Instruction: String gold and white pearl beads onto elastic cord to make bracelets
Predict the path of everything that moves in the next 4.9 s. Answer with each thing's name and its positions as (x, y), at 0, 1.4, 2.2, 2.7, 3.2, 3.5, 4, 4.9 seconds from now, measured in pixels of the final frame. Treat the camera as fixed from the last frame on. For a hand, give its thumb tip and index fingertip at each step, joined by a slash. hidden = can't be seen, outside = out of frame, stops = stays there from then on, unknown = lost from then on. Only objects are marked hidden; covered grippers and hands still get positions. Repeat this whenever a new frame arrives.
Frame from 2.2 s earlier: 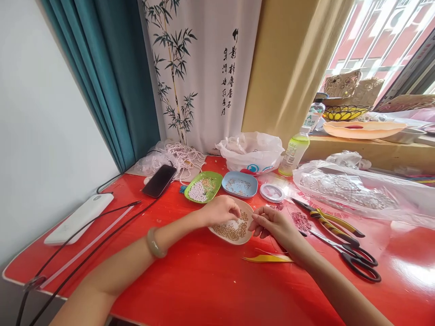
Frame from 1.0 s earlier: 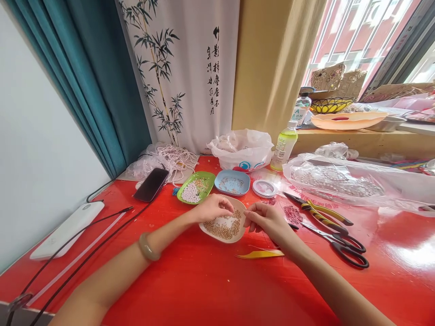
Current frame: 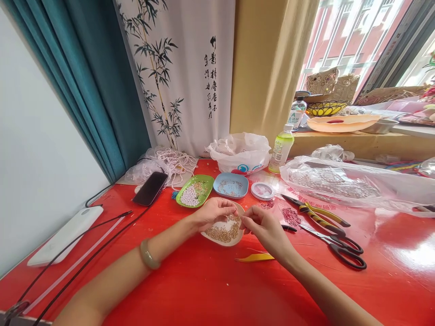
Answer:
left hand: (238, 209)/(237, 214) (237, 206)/(237, 204) (235, 206)/(236, 205) (236, 207)/(236, 206) (225, 213)/(226, 213) (219, 214)/(224, 215) (221, 217)/(226, 219) (224, 219)/(227, 218)
right hand: (242, 218)/(245, 224) (239, 212)/(243, 220) (241, 212)/(246, 222) (241, 213)/(245, 222) (244, 207)/(246, 216) (243, 209)/(242, 215) (243, 209)/(242, 214) (237, 214)/(238, 219)

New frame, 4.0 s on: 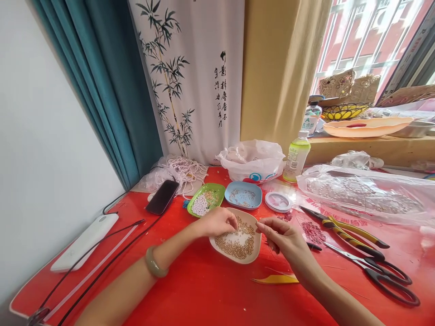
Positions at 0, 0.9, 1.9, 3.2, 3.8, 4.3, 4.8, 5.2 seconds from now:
thin clear elastic cord with beads: (256, 224) (252, 231) (250, 229) (251, 234) stops
left hand: (235, 231)/(240, 233) (238, 233)/(241, 232) (245, 220)/(247, 219) (250, 227)/(249, 224) (250, 228)/(248, 224) (248, 228)/(247, 225) stops
right hand: (259, 224)/(258, 229) (252, 229)/(253, 234) (252, 231)/(253, 239) (252, 237)/(256, 248) stops

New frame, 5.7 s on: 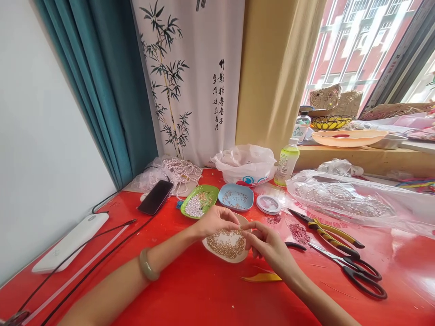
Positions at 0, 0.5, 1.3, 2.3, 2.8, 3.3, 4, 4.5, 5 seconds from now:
right hand: (244, 231)/(242, 232) (247, 237)/(244, 238) (249, 235)/(247, 239) (252, 235)/(252, 239) (251, 236)/(250, 240) (246, 229)/(246, 236) (243, 231)/(242, 237) (247, 235)/(245, 241) (245, 241)/(243, 244)

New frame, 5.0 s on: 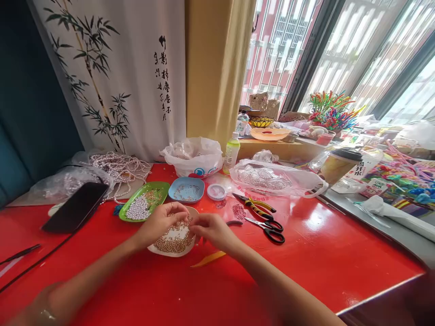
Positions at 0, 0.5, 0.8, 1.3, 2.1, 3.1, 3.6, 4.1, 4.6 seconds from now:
thin clear elastic cord with beads: (190, 223) (188, 224) (192, 222) (197, 217) (193, 209) (188, 214) (188, 210) stops
left hand: (188, 215)/(188, 217) (188, 229)/(191, 229) (191, 242)/(198, 235) (194, 230)/(197, 231) (177, 200)/(178, 199) (184, 213)/(187, 211) (184, 214)/(187, 211) (184, 209)/(189, 212) (179, 198)/(181, 203)
right hand: (191, 229)/(190, 232) (190, 226)/(190, 231) (193, 217)/(194, 223) (197, 213)/(195, 218) (208, 215)/(207, 220) (192, 218)/(189, 216) (193, 210)/(189, 211) (187, 213)/(187, 217) (191, 211)/(191, 218)

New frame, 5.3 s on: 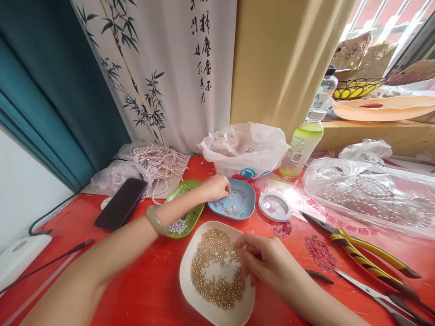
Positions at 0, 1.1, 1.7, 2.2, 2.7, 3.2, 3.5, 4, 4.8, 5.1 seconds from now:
thin clear elastic cord with beads: (235, 249) (239, 289) (239, 289) (238, 285) (237, 287) (237, 285) (239, 290) (237, 289) (260, 296) outside
left hand: (225, 195)/(229, 197) (233, 272)/(229, 260) (237, 275)/(235, 270) (237, 273)/(238, 271) (239, 282)/(240, 275) (226, 261)/(228, 247) (201, 227)/(204, 219) (182, 214)/(185, 209) outside/(265, 284) (251, 286)/(263, 267)
right hand: (242, 251)/(235, 259) (249, 306)/outside (250, 307)/outside (248, 305)/(249, 325) (241, 295)/(242, 307) (243, 294)/(242, 300) (242, 294)/(241, 296) (241, 295)/(242, 296) outside outside

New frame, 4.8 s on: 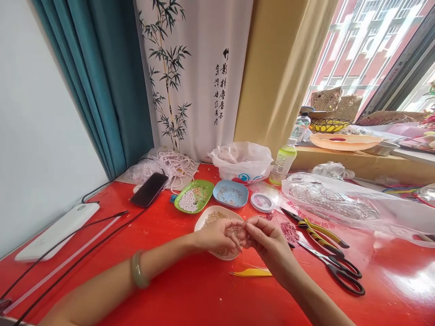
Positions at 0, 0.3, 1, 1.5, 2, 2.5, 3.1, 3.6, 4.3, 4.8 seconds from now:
thin clear elastic cord with beads: (245, 226) (229, 244) (239, 226) (242, 207) (246, 207) (254, 217) (257, 214) (253, 216) (249, 218) (248, 218)
left hand: (239, 250)/(249, 232) (241, 231)/(249, 226) (251, 206)/(249, 209) (230, 184)/(230, 183) (238, 200)/(238, 194) (246, 226)/(247, 227) (253, 219)/(250, 222) (250, 222)/(249, 225) (213, 189)/(215, 189) (205, 194)/(204, 195)
right hand: (245, 226)/(242, 232) (218, 261)/(216, 272) (237, 239)/(234, 248) (251, 218)/(248, 217) (255, 216)/(252, 217) (264, 213)/(260, 214) (265, 213)/(262, 209) (259, 215)/(255, 214) (254, 216)/(254, 216) (252, 217)/(251, 219)

